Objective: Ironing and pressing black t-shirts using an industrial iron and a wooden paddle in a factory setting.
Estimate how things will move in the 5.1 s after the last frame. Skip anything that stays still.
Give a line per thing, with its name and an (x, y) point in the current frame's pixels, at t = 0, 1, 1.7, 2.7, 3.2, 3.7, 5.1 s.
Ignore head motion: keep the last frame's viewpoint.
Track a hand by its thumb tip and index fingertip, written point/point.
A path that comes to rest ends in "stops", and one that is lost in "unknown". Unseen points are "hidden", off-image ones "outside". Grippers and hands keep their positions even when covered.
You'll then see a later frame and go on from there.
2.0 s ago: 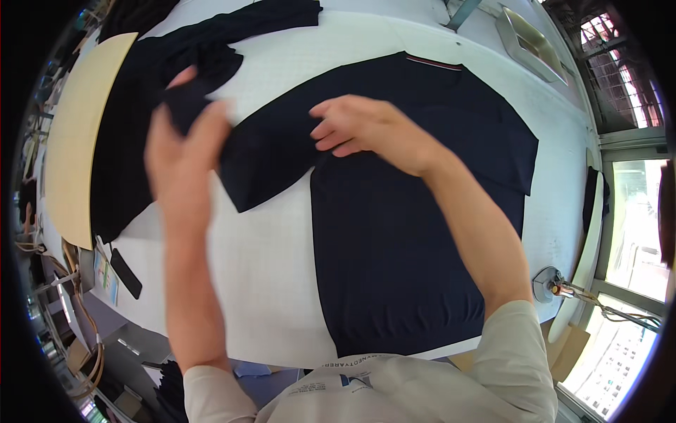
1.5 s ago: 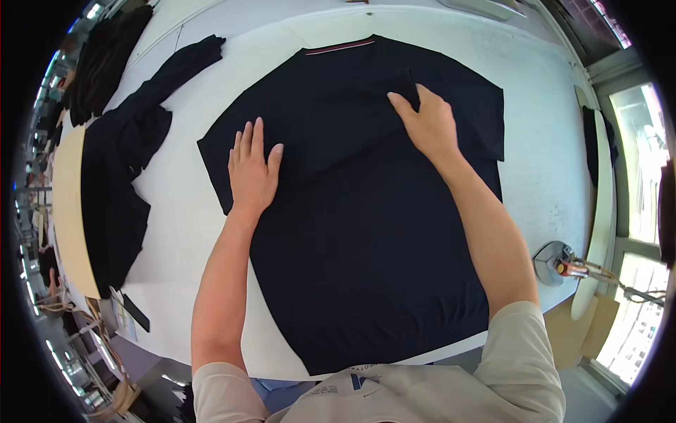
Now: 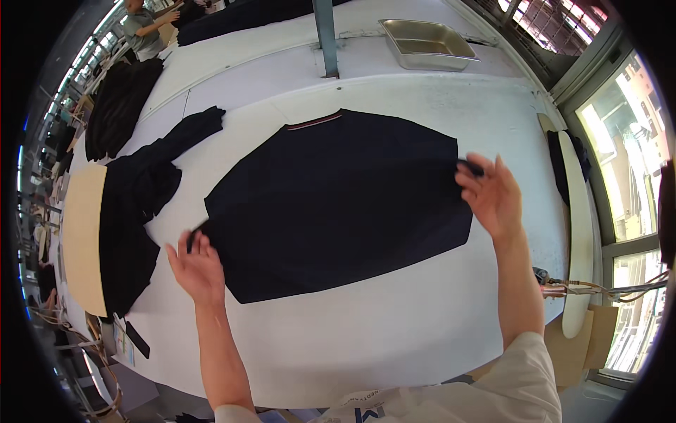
dark navy long-sleeved shirt: (338, 206) (324, 185) outside outside stops
dark navy long-sleeved shirt: hidden hidden hidden hidden hidden (90, 260) (78, 241)
flat yellow wooden shaping board: (84, 233) (84, 233) (84, 233) (84, 233) (89, 238) (230, 250) (303, 253)
left hand: (165, 245)/(186, 230) (236, 228)/(237, 229) unknown
right hand: (501, 155)/(468, 155) (440, 176)/(439, 169) outside (147, 325)/(156, 321) (102, 233)/(105, 231) (326, 303)/(335, 293) (188, 101)/(185, 81)

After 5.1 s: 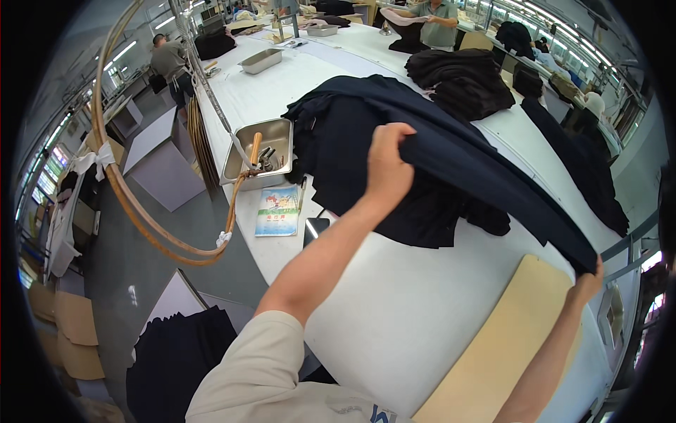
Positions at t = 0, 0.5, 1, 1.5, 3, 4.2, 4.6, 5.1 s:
dark navy long-sleeved shirt: (454, 153) (525, 392) (506, 400) outside (482, 418) (543, 388) (574, 414) (569, 415)
flat yellow wooden shaping board: (507, 354) (507, 354) (507, 354) (455, 400) outside (567, 408) hidden outside
left hand: (402, 156)/(411, 135) (460, 371)/(459, 365) (424, 390)/(426, 378) outside outside (609, 307)/(597, 295) unknown
right hand: (592, 266)/(599, 255) outside outside outside outside unknown

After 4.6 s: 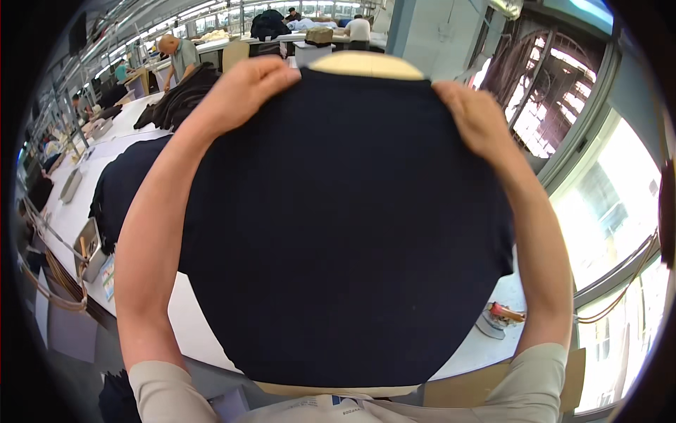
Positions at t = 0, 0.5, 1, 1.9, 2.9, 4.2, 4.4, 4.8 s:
dark navy long-sleeved shirt: (349, 227) (336, 233) (316, 232) (340, 234) (340, 255) (337, 285) (334, 335) (332, 361)
flat yellow wooden shaping board: (349, 227) (334, 232) (317, 232) (339, 239) (339, 275) (332, 403) outside outside
left hand: (289, 75)/(278, 88) (305, 76)/(301, 81) (181, 131)/(188, 143) (199, 136)/(204, 131) (182, 275)/(190, 269) (223, 333)/(235, 336) (235, 390)/(246, 392) outside
right hand: (431, 81)/(430, 91) (410, 84)/(420, 99) (479, 140)/(475, 141) (491, 141)/(484, 140) (461, 284)/(468, 270) (451, 324)/(436, 325) (439, 378)/(429, 377) outside/(413, 418)

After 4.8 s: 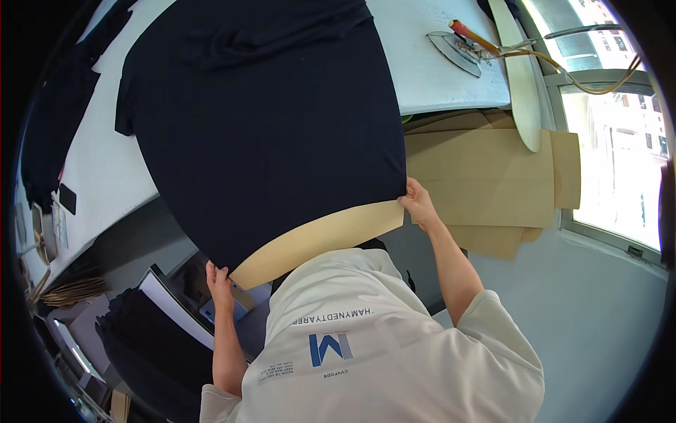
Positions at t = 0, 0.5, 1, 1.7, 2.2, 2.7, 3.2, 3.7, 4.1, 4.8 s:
dark navy long-sleeved shirt: (269, 122) (264, 120) (238, 105) (240, 120) (265, 106) (242, 96) (240, 13) (257, 49) (271, 37) outside
flat yellow wooden shaping board: (317, 235) (323, 232) (323, 232) (323, 232) (320, 242) (319, 238) (283, 153) (292, 137) stops
left hand: (222, 269)/(219, 257) (252, 258)/(224, 247) (253, 266)/(243, 261) (227, 276)/(220, 268) (180, 230)/(188, 226) (192, 257)/(206, 254) (142, 157)/(156, 159) (179, 152)/(182, 159) (177, 159)/(179, 165) (134, 80)/(124, 71)
right hand: (398, 198)/(396, 180) (412, 200)/(409, 192) (232, 210)/(227, 198) (332, 220)/(331, 214) (403, 138)/(399, 144) (409, 133)/(390, 136) (393, 42)/(384, 65) (398, 65)/(401, 72) (396, 82)/(403, 88) outside

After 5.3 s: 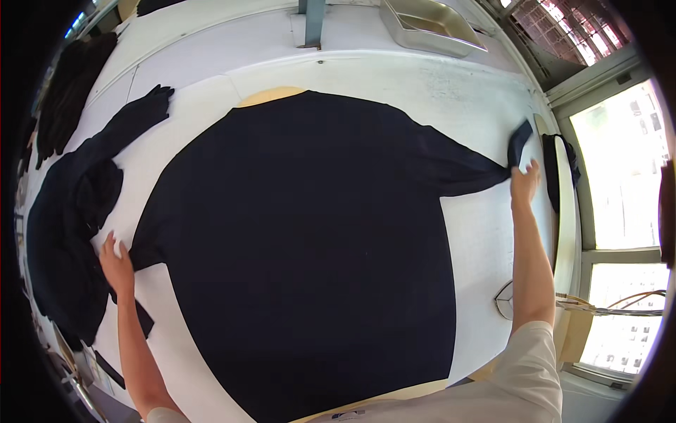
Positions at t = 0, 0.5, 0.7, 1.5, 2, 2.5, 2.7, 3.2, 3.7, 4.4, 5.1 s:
steam iron with red-tipped handle: (507, 301) (507, 301) (507, 301) (507, 301) (510, 285) (299, 106) (236, 120) (288, 109) (284, 117) (428, 199) (212, 280)
left hand: (121, 241)/(115, 228) (173, 154)/(170, 156) (169, 156)/(167, 158) (154, 275)/(143, 253) (183, 278)/(164, 266) (157, 285)/(166, 299) (156, 288)/(166, 303) (155, 291)/(164, 302) (155, 289)/(165, 300) (206, 266)/(174, 251) (359, 390)/(359, 382)
right hand: (506, 162)/(511, 156) (381, 104)/(380, 104) (385, 105)/(385, 108) (539, 239)/(536, 226) (513, 278)/(522, 262) (284, 91)/(298, 79) (213, 115)/(225, 95) (283, 94)/(295, 78) (258, 92)/(267, 77) (424, 185)/(431, 178) (195, 280)/(193, 270)

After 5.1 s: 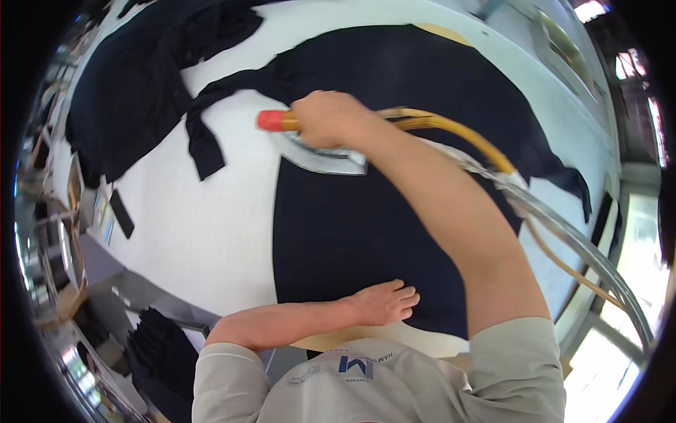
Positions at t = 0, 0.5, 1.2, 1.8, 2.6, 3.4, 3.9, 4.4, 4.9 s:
steam iron with red-tipped handle: (317, 146) (528, 213) (354, 221) (349, 226) (473, 299) (329, 310) (423, 330) (475, 318) (437, 318)
left hand: (396, 314)/(399, 306) (384, 347)/(378, 342) (384, 346)/(388, 338) (397, 351)/(400, 341) (440, 355)/(439, 338) (331, 346)/(313, 332) (346, 362)/(332, 349) (454, 356)/(457, 337) (413, 360)/(410, 340)
right hand: (314, 132)/(309, 125) (531, 203)/(535, 206) (369, 205)/(371, 196) (356, 220)/(364, 206) (478, 299)/(483, 285) (329, 307)/(328, 298) (438, 338)/(426, 321) (490, 318)/(492, 303) (449, 322)/(447, 307)

